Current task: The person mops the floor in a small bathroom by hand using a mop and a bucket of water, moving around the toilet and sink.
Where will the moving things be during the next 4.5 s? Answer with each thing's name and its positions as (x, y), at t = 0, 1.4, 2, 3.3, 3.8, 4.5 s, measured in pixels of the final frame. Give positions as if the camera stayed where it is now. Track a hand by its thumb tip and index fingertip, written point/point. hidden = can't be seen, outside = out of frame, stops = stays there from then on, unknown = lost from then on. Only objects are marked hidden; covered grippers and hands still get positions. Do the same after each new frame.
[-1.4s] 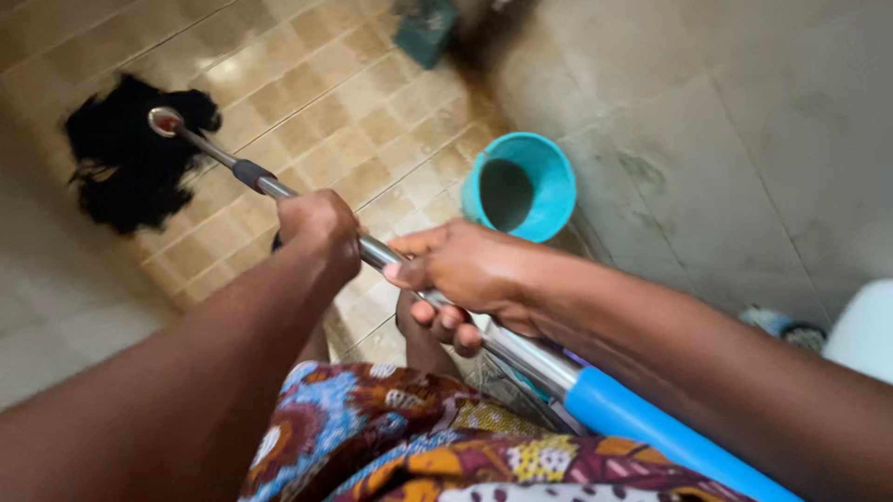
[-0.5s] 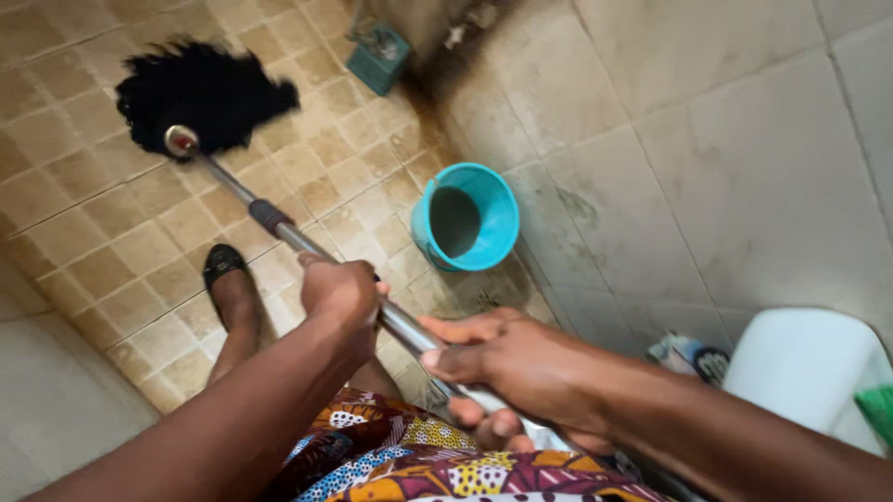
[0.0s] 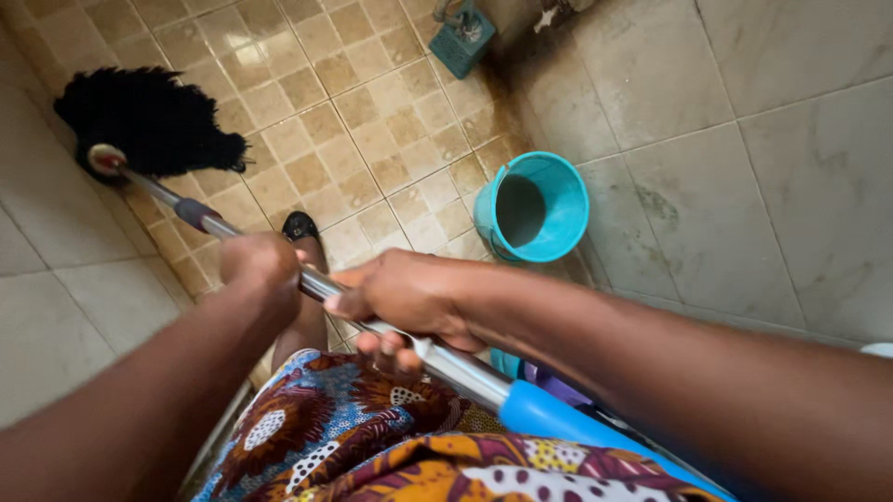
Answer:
black string mop with metal pole and blue grip: (212, 223) (359, 131) (366, 79) (364, 94) (367, 97) (368, 102)
left hand: (283, 238)/(273, 244) (491, 229)/(503, 203) (545, 220)/(562, 99) (513, 244)/(555, 147) (520, 245)/(560, 150) (524, 246)/(560, 151)
right hand: (329, 303)/(301, 304) (466, 232)/(457, 217) (482, 168)/(449, 156) (483, 193)/(472, 192) stops

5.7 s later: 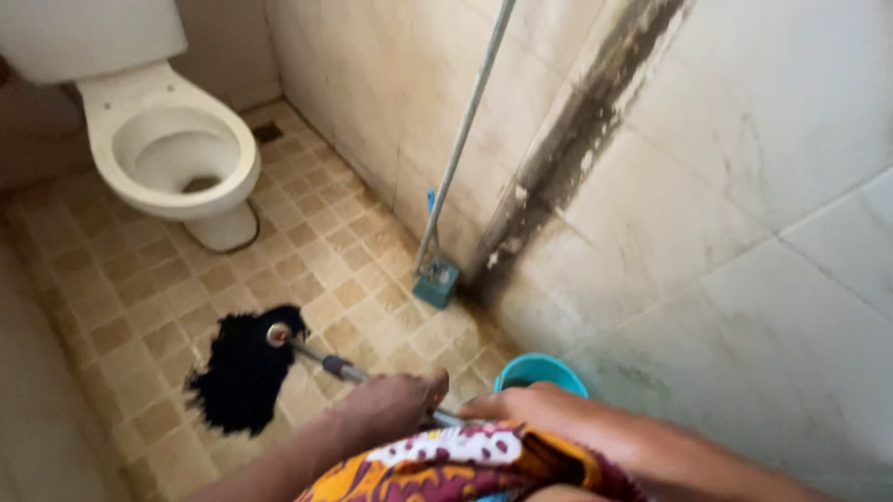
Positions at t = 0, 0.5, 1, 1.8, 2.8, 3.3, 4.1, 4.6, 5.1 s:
black string mop with metal pole and blue grip: (347, 372) (235, 268) (205, 254) (405, 278) (264, 384) (270, 390) stops
left hand: (434, 433)/(431, 398) (306, 319)/(298, 282) (338, 274)/(303, 218) (480, 332)/(469, 326) (379, 424)/(363, 406) (369, 428)/(365, 408) (362, 435)/(362, 409) (362, 436)/(364, 405) (365, 442)/(365, 411)
right hand: (467, 417)/(459, 443) (316, 318)/(305, 285) (331, 243)/(326, 253) (518, 332)/(512, 334) (413, 413)/(397, 411) (419, 419)/(406, 408) (417, 426)/(404, 416) (420, 432)/(406, 424) (423, 430)/(411, 431)

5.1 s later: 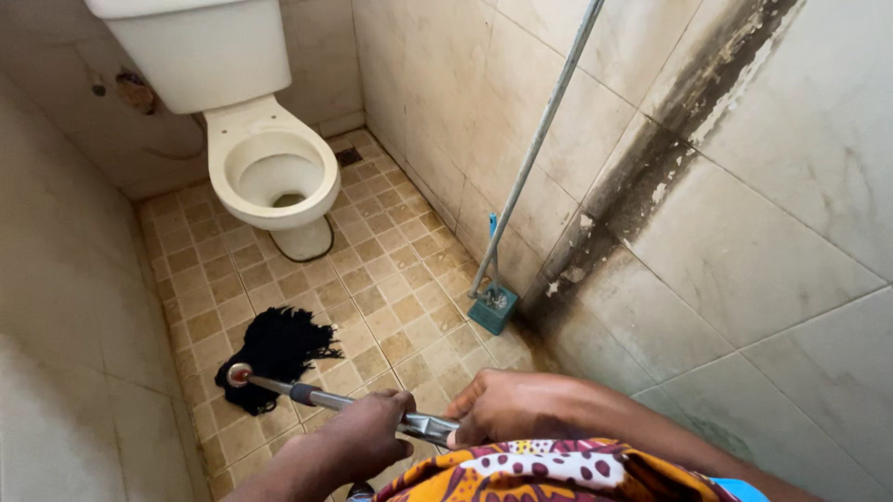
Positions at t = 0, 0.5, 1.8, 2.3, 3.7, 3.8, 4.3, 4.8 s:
black string mop with metal pole and blue grip: (318, 397) (317, 397) (317, 401) (317, 401) (314, 398) (314, 399) (313, 398) (293, 397)
left hand: (403, 456)/(405, 426) (406, 455)/(406, 424) (405, 455)/(407, 425) (405, 456)/(407, 424) (404, 452)/(405, 421) (403, 454)/(405, 422) (403, 451)/(405, 421) (393, 425)/(384, 424)
right hand: (456, 447)/(445, 448) (457, 447)/(439, 443) (455, 451)/(440, 442) (455, 449)/(444, 439) (451, 446)/(439, 434) (452, 446)/(439, 433) (451, 448)/(441, 429) (431, 459)/(419, 415)

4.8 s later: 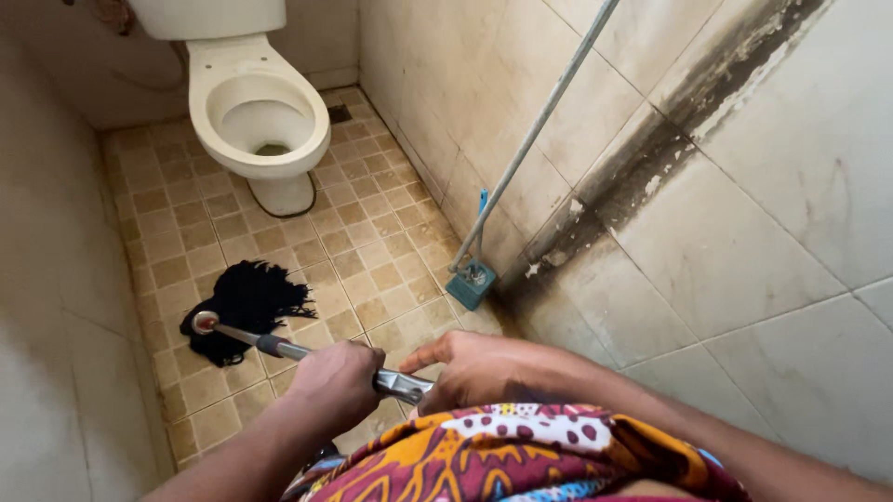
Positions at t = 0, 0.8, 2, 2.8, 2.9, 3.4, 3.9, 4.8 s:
black string mop with metal pole and blue grip: (286, 350) (260, 357) (452, 336) (285, 360) (286, 361) (437, 346) (460, 345) (235, 357)
left hand: (380, 389)/(371, 387) (362, 387)/(354, 384) (506, 409)/(499, 401) (361, 401)/(354, 398) (363, 397)/(359, 395) (482, 403)/(484, 403) (501, 419)/(496, 414) (320, 385)/(321, 381)
right hand: (422, 421)/(410, 380) (368, 386)/(366, 392) (521, 426)/(511, 409) (366, 411)/(357, 408) (372, 417)/(362, 413) (505, 431)/(495, 407) (499, 418)/(492, 417) (309, 412)/(307, 399)

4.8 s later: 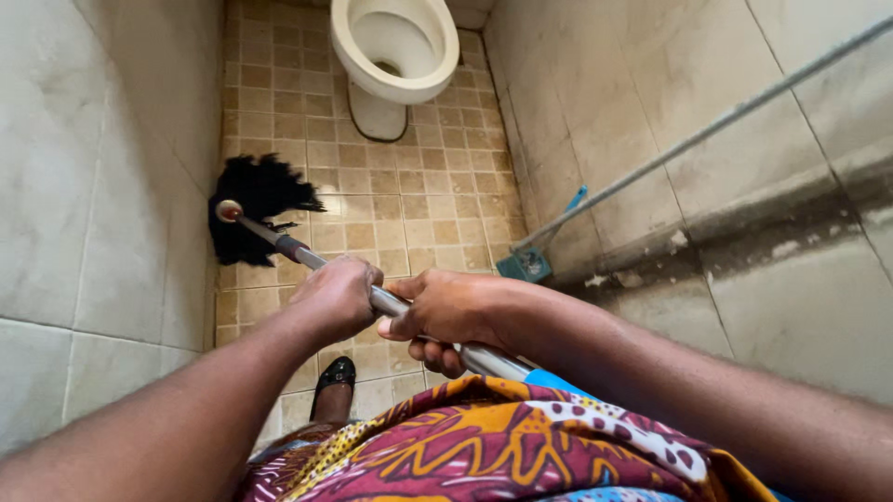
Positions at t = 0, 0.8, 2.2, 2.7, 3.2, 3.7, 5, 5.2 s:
black string mop with metal pole and blue grip: (303, 255) (547, 405) (359, 462) (391, 477) (385, 476) (379, 474) (379, 484) (378, 483)
left hand: (375, 306)/(374, 302) (567, 484)/(556, 471) outside/(424, 494) outside outside outside stops
right hand: (377, 331)/(370, 317) outside/(590, 497) outside outside outside outside outside outside

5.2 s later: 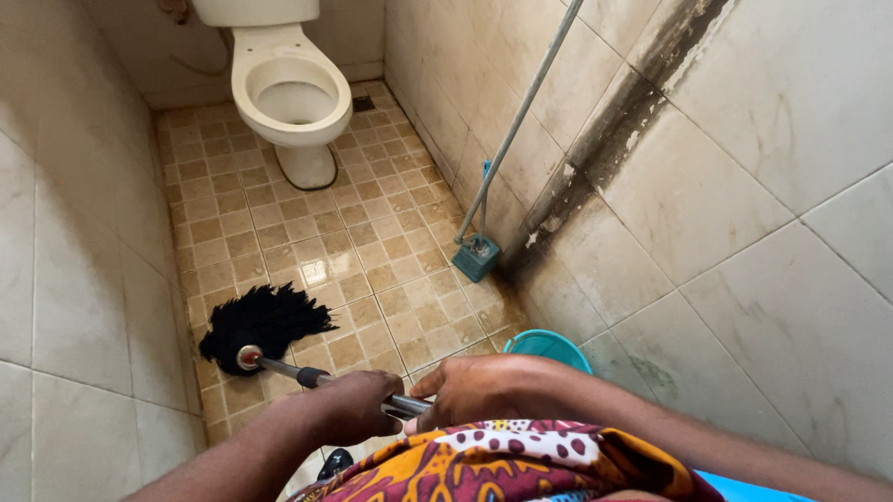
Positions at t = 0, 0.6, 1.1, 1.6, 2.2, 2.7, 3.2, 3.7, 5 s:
black string mop with metal pole and blue grip: (320, 381) (317, 373) (330, 369) (342, 355) (366, 243) (429, 162) (359, 174) (394, 167) (427, 80)
left hand: (394, 432)/(391, 414) (376, 410)/(382, 405) (385, 413)/(387, 407) (398, 398)/(384, 370) (411, 298)/(410, 287) (463, 218)/(458, 210) (399, 230)/(393, 224) (432, 215)/(430, 212) (441, 119)/(443, 115)
right hand: (405, 433)/(408, 421) (404, 431)/(395, 412) (404, 429)/(396, 417) (426, 401)/(419, 403) (442, 260)/(426, 260) (464, 186)/(467, 186) (420, 188)/(411, 197) (468, 173)/(459, 177) (448, 81)/(450, 91)

